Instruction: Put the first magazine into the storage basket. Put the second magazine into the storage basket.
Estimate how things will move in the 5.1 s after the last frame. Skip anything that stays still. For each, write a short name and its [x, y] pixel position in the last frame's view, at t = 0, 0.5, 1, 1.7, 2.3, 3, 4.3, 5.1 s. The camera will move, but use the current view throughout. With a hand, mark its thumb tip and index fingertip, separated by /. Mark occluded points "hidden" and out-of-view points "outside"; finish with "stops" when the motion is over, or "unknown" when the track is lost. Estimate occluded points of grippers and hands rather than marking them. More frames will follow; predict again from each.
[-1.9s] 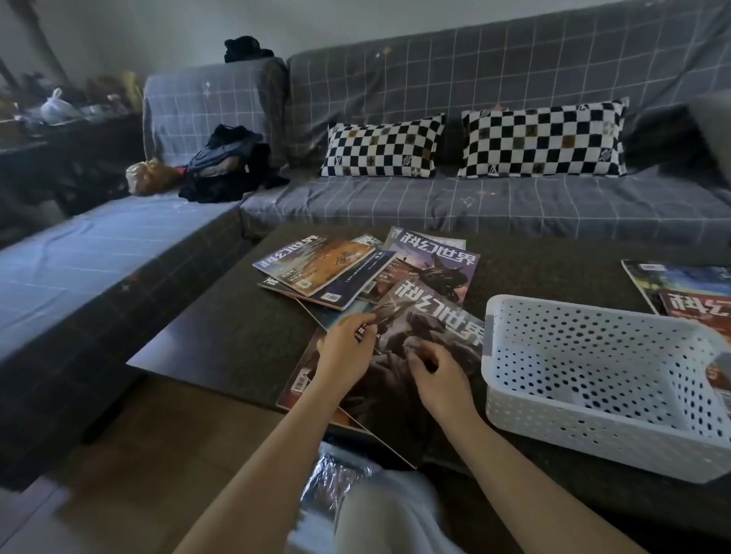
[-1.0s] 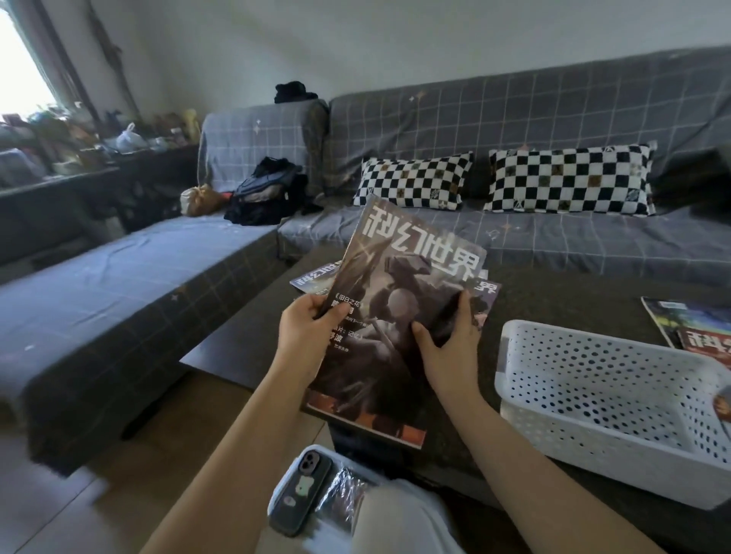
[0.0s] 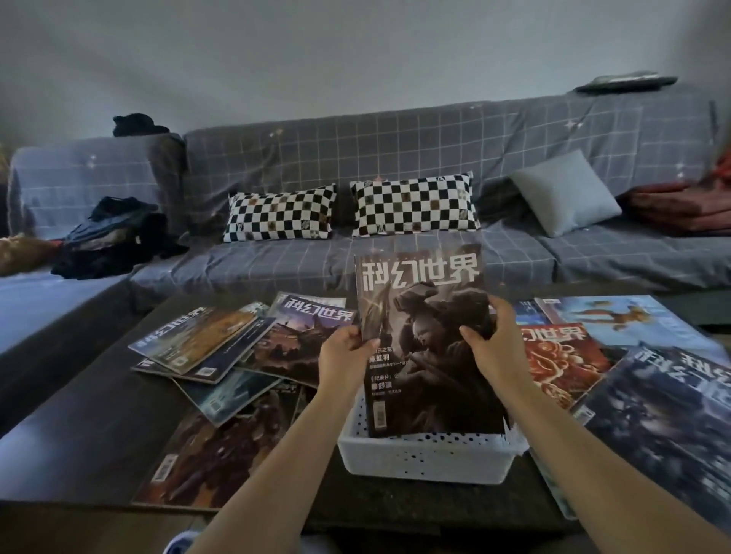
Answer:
dark brown-grey cover magazine: [426, 340] [424, 370] [426, 375] [444, 368] stops
orange desert cover magazine: [194, 337] [194, 337] [194, 337] [194, 337] [210, 337] [229, 343] [233, 360] [408, 316]
navy blue cover magazine: [228, 352] [228, 352] [228, 352] [228, 352] [247, 349] [241, 377] [214, 420] [214, 420]
left hand: [377, 341]/[373, 334] [377, 357]/[364, 336] [389, 362]/[376, 350] [288, 330]/[298, 333] [210, 342]/[196, 344] [198, 375]/[178, 375] [185, 404]/[168, 400] [340, 347]/[339, 330]
right hand: [459, 325]/[479, 296] [460, 349]/[477, 323] [450, 350]/[477, 325] [306, 333]/[312, 320] [259, 320]/[274, 328] [265, 357]/[282, 350] [272, 356]/[274, 353] [454, 298]/[452, 288]

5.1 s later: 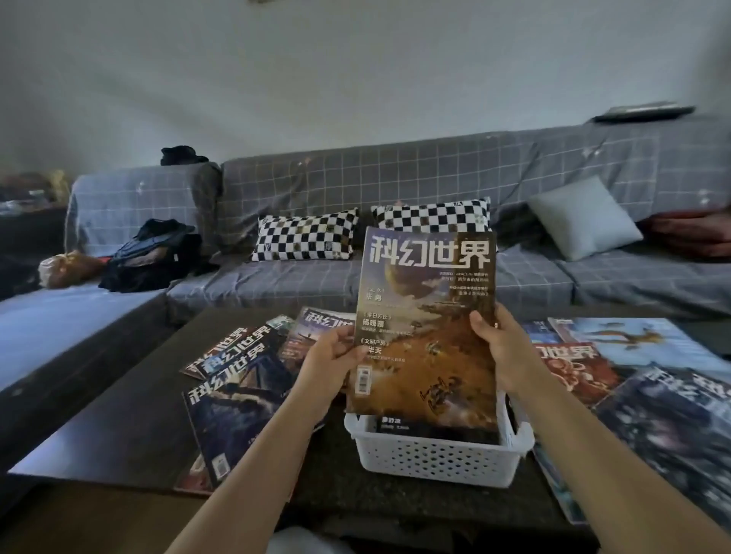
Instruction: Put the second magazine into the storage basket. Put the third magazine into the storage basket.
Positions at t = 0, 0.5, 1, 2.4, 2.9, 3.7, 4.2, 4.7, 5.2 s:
orange desert cover magazine: [425, 328] [443, 351] [442, 379] [436, 385] [448, 372] [448, 372] [448, 372] [448, 372] hidden
navy blue cover magazine: [238, 411] [238, 411] [238, 411] [238, 411] [238, 411] [246, 408] [317, 354] [439, 341] [442, 375]
left hand: [362, 350]/[362, 335] [395, 327]/[392, 331] [390, 356]/[385, 343] [381, 350]/[372, 337] [269, 368]/[262, 361] [202, 411]/[196, 400] [263, 339]/[259, 331] [387, 324]/[385, 314] [395, 359]/[394, 361]
right hand: [466, 309]/[465, 300] [481, 333]/[477, 329] [478, 361]/[483, 345] [443, 352]/[454, 327] [295, 369]/[300, 350] [280, 377]/[289, 378] [354, 324]/[362, 321] [480, 325]/[488, 324] [478, 371]/[486, 368]

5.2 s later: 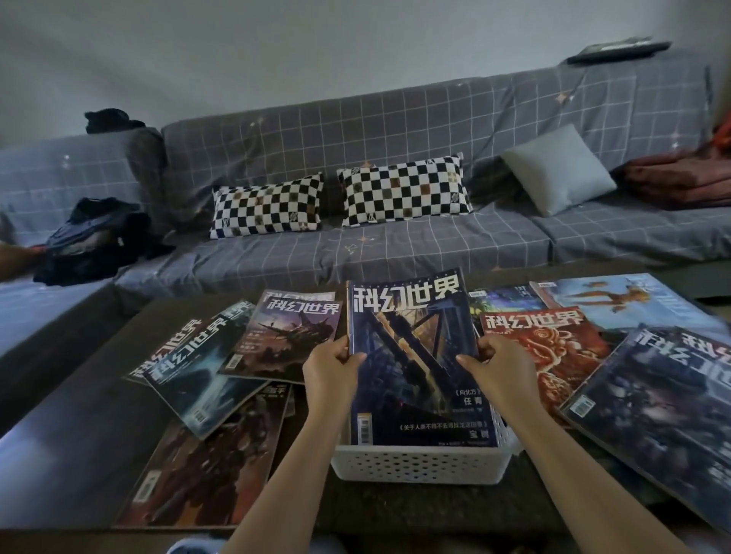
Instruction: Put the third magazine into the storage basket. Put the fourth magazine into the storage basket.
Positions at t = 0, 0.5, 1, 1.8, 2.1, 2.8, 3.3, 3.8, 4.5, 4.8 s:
navy blue cover magazine: [417, 363] [419, 369] [419, 369] [434, 355] [434, 355] [434, 355] [434, 355] [434, 355] hidden hidden
purple cover magazine: [283, 337] [283, 337] [283, 337] [283, 337] [283, 337] [286, 347] [241, 318] [324, 309] [426, 352] [421, 360]
left hand: [363, 350]/[362, 353] [360, 346]/[353, 344] [363, 346]/[353, 359] [295, 316]/[291, 304] [259, 334]/[257, 325] [253, 349]/[246, 349] [189, 345]/[181, 335] [251, 335]/[247, 323] [370, 358]/[368, 346] [365, 361]/[374, 350]
right hand: [457, 355]/[466, 352] [462, 355]/[465, 342] [462, 352]/[465, 342] [314, 317]/[323, 300] [279, 326]/[290, 321] [288, 341]/[311, 337] [268, 313]/[273, 305] [351, 294]/[349, 281] [459, 342]/[464, 328] [449, 354]/[465, 325]

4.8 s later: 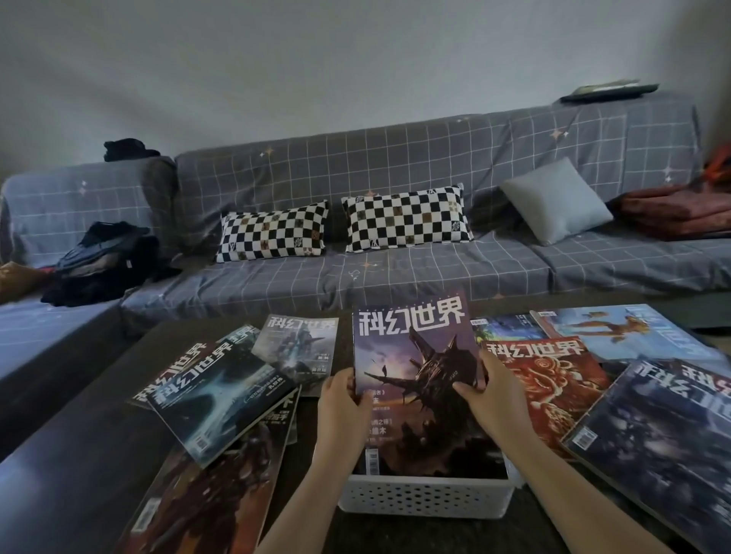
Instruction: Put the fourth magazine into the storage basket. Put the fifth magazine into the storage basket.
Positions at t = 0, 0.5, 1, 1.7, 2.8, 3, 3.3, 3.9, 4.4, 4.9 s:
purple cover magazine: [423, 388] [422, 395] [422, 395] [423, 392] [442, 368] stops
black and teal cover magazine: [219, 397] [219, 397] [219, 397] [219, 397] [219, 397] [223, 397] [234, 395] [227, 378] [356, 344] [425, 352]
left hand: [368, 388]/[377, 378] [369, 388]/[366, 403] [370, 389]/[368, 402] [382, 393]/[379, 386] [208, 411]/[196, 404] [202, 411]/[184, 407] [195, 409]/[176, 412] [172, 410]/[161, 399] [295, 363]/[283, 338] [366, 343]/[362, 330]
right hand: [450, 383]/[466, 354] [462, 380]/[477, 375] [461, 377]/[480, 355] [453, 375]/[466, 364] [246, 376]/[256, 372] [249, 378]/[261, 372] [260, 379]/[274, 382] [271, 370]/[273, 364] [396, 321]/[400, 313] [470, 339]/[475, 327]

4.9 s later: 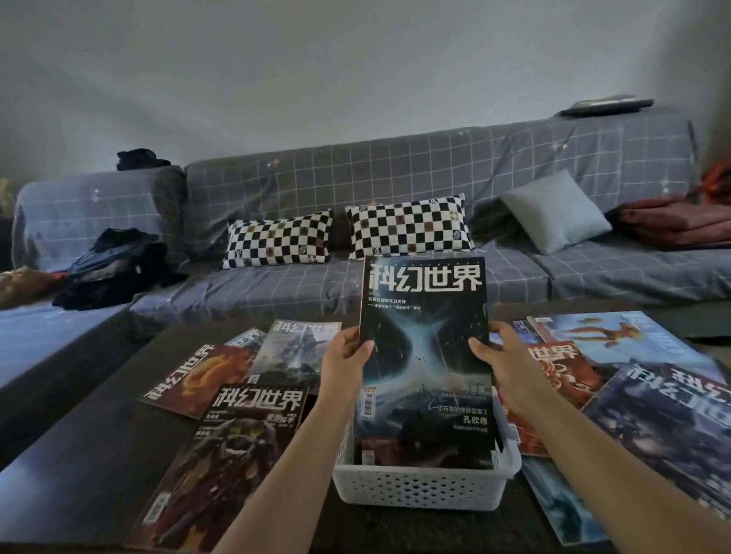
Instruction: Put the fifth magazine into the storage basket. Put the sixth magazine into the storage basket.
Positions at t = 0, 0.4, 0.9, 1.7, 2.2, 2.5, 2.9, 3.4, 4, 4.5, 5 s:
black and teal cover magazine: [425, 352] [425, 382] [420, 388] [420, 393] [418, 391] [425, 389] stops
red-brown robot cover magazine: [223, 463] [223, 463] [223, 463] [223, 463] [223, 463] [223, 463] [223, 463] [233, 467] [215, 464] [248, 407] [407, 355]
left hand: [369, 342]/[365, 330] [362, 351]/[358, 341] [358, 360]/[352, 347] [358, 362]/[357, 369] [359, 363]/[357, 357] [306, 378]/[315, 376] [229, 417]/[240, 420] [204, 437]/[194, 435] [166, 449]/[163, 455] [188, 390]/[192, 390] [354, 337]/[353, 341]
right hand: [466, 340]/[471, 328] [464, 359]/[469, 342] [460, 365]/[468, 348] [464, 363]/[473, 348] [447, 361]/[458, 337] [356, 386]/[356, 362] [255, 424]/[261, 399] [268, 446]/[287, 420] [255, 439]/[276, 406] [298, 380]/[312, 345] [447, 339]/[458, 313]

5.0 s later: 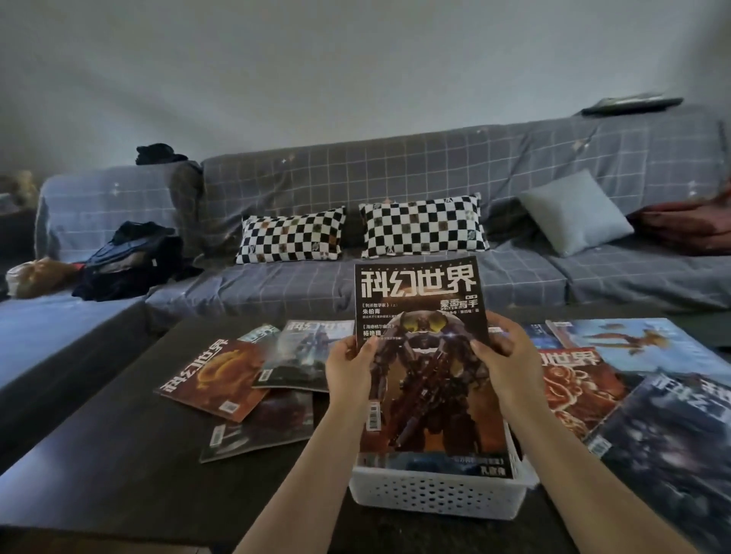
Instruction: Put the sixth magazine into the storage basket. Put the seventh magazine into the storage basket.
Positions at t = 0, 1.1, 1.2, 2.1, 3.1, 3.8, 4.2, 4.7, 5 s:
red-brown robot cover magazine: [426, 356] [441, 393] [439, 394] [454, 382] [454, 382] [454, 382] [454, 382] [454, 382] hidden
light grey rocket cover magazine: [304, 354] [304, 354] [304, 354] [304, 354] [301, 351] [273, 314] [376, 303] [438, 362] [437, 387]
left hand: [373, 337]/[371, 340] [380, 364]/[371, 356] [379, 364]/[370, 357] [310, 336]/[311, 329] [274, 363]/[271, 357] [222, 361]/[223, 341] [327, 354]/[321, 331] [379, 359]/[384, 341] [378, 380]/[369, 349]
right hand: [469, 341]/[481, 316] [478, 371]/[488, 356] [478, 371]/[486, 356] [328, 328]/[338, 313] [307, 355]/[331, 361] [310, 332]/[316, 319] [418, 333]/[421, 313] [483, 385]/[481, 363] [482, 406]/[494, 367]

